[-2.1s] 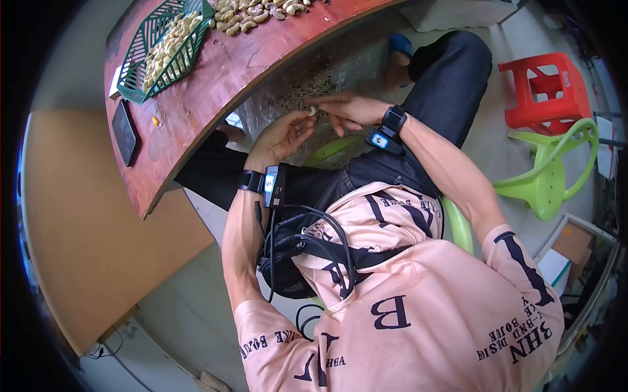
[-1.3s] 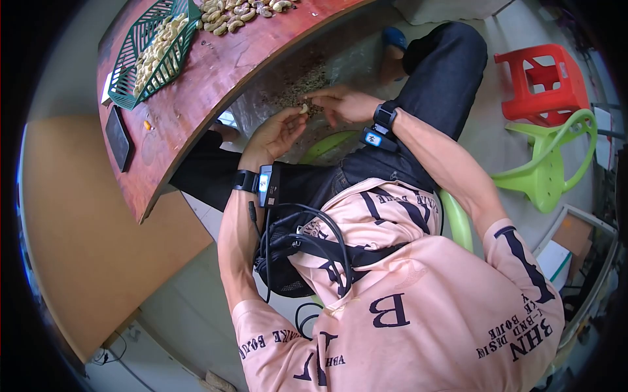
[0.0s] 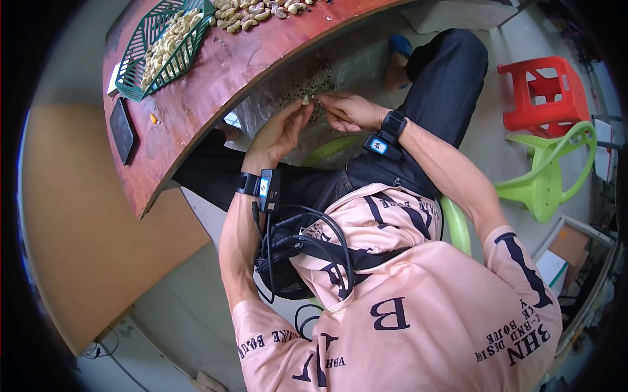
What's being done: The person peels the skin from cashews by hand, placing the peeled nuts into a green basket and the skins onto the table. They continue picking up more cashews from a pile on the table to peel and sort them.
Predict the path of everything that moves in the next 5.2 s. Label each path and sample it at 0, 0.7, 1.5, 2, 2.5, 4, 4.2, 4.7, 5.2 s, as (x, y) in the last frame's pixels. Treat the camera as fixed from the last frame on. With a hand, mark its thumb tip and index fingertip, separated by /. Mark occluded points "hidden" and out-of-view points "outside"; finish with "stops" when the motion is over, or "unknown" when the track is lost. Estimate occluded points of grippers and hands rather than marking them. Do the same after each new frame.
small peeling knife: (336, 112) (332, 114) (335, 112) (338, 95) (338, 94) (331, 114) (331, 115) (331, 117) (333, 111)
cashew nut: (305, 100) (309, 103) (310, 107) (312, 112) (307, 109) (312, 108) (313, 110) (313, 112) (314, 115)
left hand: (294, 104)/(302, 101) (296, 106)/(306, 104) (300, 108)/(309, 107) (307, 116)/(316, 102) (301, 110)/(308, 99) (302, 110)/(306, 106) (302, 112)/(306, 108) (303, 113)/(306, 112) (307, 116)/(310, 116)
right hand: (324, 96)/(319, 114) (323, 103)/(307, 108) (325, 98)/(306, 102) (333, 84)/(320, 89) (334, 85)/(325, 92) (324, 104)/(308, 108) (326, 106)/(311, 111) (327, 107)/(319, 119) (330, 98)/(318, 105)

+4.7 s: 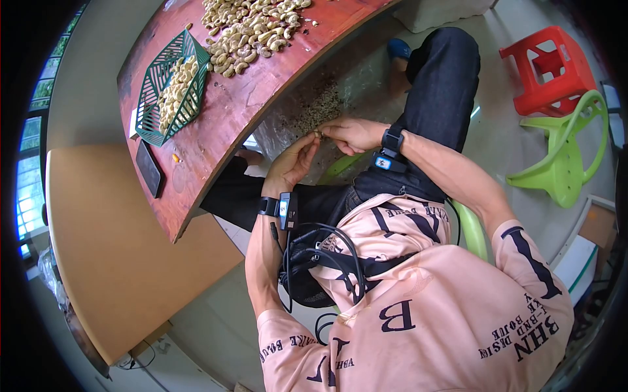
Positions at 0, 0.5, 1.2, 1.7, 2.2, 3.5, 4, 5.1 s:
small peeling knife: (333, 137) (335, 130) (342, 107) (336, 101) (335, 105) (329, 125) stops
cashew nut: (317, 134) (319, 137) (310, 143) (294, 147) hidden hidden hidden hidden
left hand: (308, 137)/(311, 135) (312, 139)/(315, 139) (302, 143)/(310, 134) (288, 148)/(296, 141) (152, 147)/(156, 145) (198, 67)/(191, 49) (192, 44)/(189, 36) (180, 54)/(182, 54)
right hand: (326, 130)/(322, 140) (329, 119)/(321, 126) (334, 104)/(331, 114) (335, 102)/(336, 109) (335, 105)/(338, 107) (335, 126)/(335, 126) (334, 126)/(335, 127) (332, 130)/(334, 130)

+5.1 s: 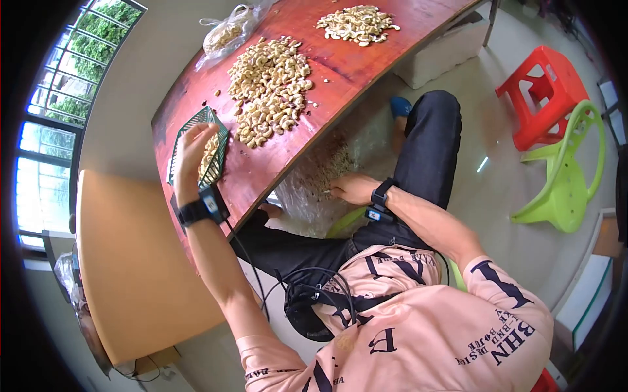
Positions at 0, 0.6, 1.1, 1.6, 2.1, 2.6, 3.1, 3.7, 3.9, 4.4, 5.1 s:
small peeling knife: (333, 190) (333, 191) (336, 184) (339, 182) (341, 178) (346, 175) (343, 181) (336, 195) (334, 197) stops
cashew nut: (213, 125) (226, 162) (247, 213) (317, 200) (317, 208) (319, 199) (322, 195) (325, 196) stops
left hand: (213, 128)/(215, 127) (227, 167)/(227, 165) (239, 215)/(248, 205) (310, 201)/(321, 193) (313, 211)/(316, 200) (310, 201)/(318, 191) (313, 200)/(319, 192) (312, 199)/(316, 195) stops
right hand: (334, 192)/(337, 192) (335, 194)/(339, 194) (332, 187)/(332, 194) (335, 174)/(332, 183) (336, 168)/(334, 178) (339, 166)/(335, 176) (336, 172)/(333, 182) (329, 191)/(325, 195) (329, 194)/(324, 198) (331, 196)/(330, 204) (329, 196)/(329, 204)

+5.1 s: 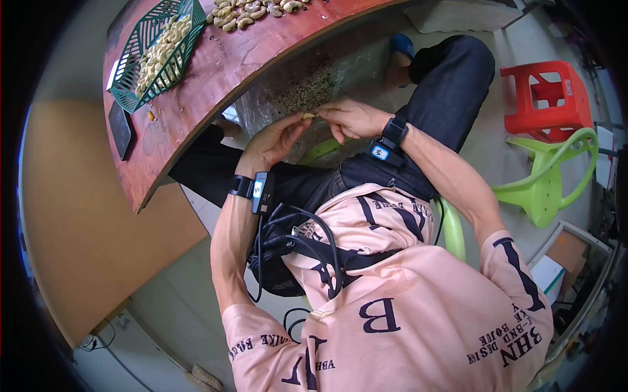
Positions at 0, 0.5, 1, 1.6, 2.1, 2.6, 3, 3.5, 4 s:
small peeling knife: (323, 117) (326, 113) (326, 120) (327, 114) (326, 102) (334, 82) (336, 81) (330, 81) (329, 91)
cashew nut: (309, 116) (310, 112) (315, 120) (318, 121) (318, 116) (310, 117) (296, 146) (241, 143) (278, 108)
left hand: (296, 115)/(304, 114) (300, 115)/(307, 110) (305, 118)/(314, 118) (308, 119)/(317, 118) (309, 115)/(319, 114) (298, 113)/(305, 111) (295, 153)/(297, 135) (223, 150)/(247, 130) (266, 108)/(276, 100)
right hand: (322, 112)/(316, 122) (319, 102)/(317, 118) (314, 113)/(314, 129) (315, 110)/(315, 118) (313, 105)/(318, 115) (320, 88)/(337, 99) (329, 88)/(335, 89) (325, 89)/(336, 90) (318, 92)/(318, 107)

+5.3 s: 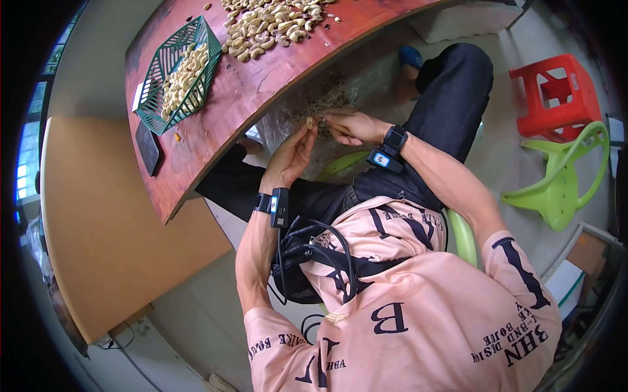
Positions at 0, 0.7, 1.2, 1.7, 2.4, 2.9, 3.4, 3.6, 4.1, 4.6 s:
small peeling knife: (336, 126) (334, 136) (332, 133) (333, 134) (332, 133) (343, 128) (335, 109) (336, 111) (332, 122) (329, 125)
cashew nut: (310, 122) (316, 125) (317, 126) (316, 126) (316, 124) (314, 123) (319, 147) (287, 134) hidden hidden
left hand: (304, 128)/(307, 121) (307, 129)/(312, 124) (307, 130)/(312, 123) (307, 130)/(313, 123) (306, 130)/(312, 124) (306, 129)/(313, 124) (311, 149)/(316, 127) (274, 134)/(280, 113) (135, 70)/(139, 64) (175, 62)/(177, 60)
right hand: (328, 115)/(315, 122) (327, 125)/(317, 134) (328, 128)/(313, 122) (331, 128)/(314, 125) (330, 128)/(314, 121) (335, 115)/(315, 119) (337, 104)/(328, 116) (331, 112)/(328, 121) (330, 124)/(331, 125) (334, 124)/(336, 126)

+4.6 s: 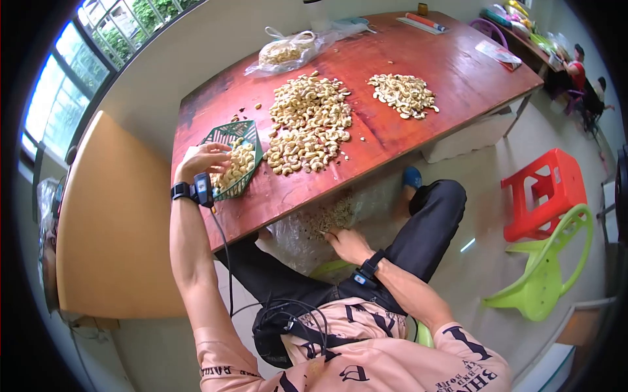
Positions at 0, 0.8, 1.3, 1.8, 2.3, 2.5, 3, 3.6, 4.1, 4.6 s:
small peeling knife: (328, 235) (334, 235) (337, 230) (332, 231) (341, 243) (341, 241) (344, 231) (345, 233) (340, 233) (328, 236)
cashew nut: (258, 106) hidden hidden hidden (298, 245) (303, 240) (314, 236) (310, 236) (315, 241) (323, 244)
left hand: (229, 154)/(230, 151) (254, 101)/(253, 95) (250, 104)/(255, 101) (249, 122)/(259, 129) (292, 242)/(304, 240) (295, 238)/(307, 236) (306, 239)/(314, 233) (303, 237)/(312, 230) (312, 240)/(316, 234) (319, 244)/(325, 238)
right hand: (331, 236)/(333, 237) (333, 233)/(332, 241) (332, 227)/(331, 229) (333, 231)/(329, 240) (337, 231)/(330, 243) (336, 229)/(332, 241) (342, 221)/(334, 232) (342, 222)/(333, 231) (336, 222)/(326, 231) (324, 239)/(322, 246)

